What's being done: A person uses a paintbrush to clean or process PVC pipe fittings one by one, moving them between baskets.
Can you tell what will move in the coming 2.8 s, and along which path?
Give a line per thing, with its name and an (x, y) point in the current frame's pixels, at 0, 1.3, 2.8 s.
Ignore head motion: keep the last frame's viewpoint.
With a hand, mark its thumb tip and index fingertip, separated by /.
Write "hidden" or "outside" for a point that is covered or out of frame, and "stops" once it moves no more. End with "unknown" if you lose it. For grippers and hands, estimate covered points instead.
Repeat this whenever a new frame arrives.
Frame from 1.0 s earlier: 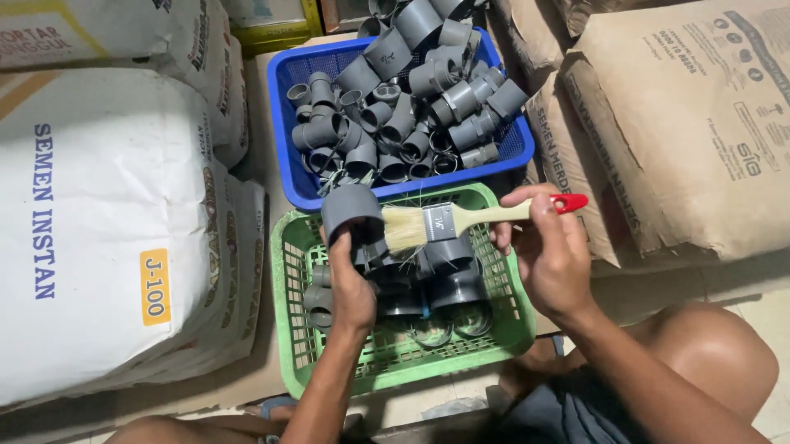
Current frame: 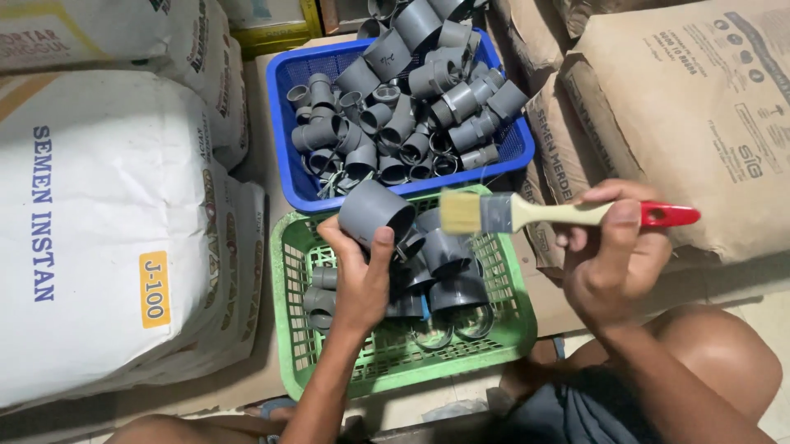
paintbrush with red-tipped handle: (562, 213) (439, 245) (392, 236)
wide gray PVC coupling: (375, 215) (436, 273) (492, 238)
left hand: (381, 231)/(357, 225) (448, 270)/(454, 222) (354, 230)/(353, 228)
right hand: (621, 203)/(590, 203) (458, 302)/(437, 234) (504, 262)/(496, 214)

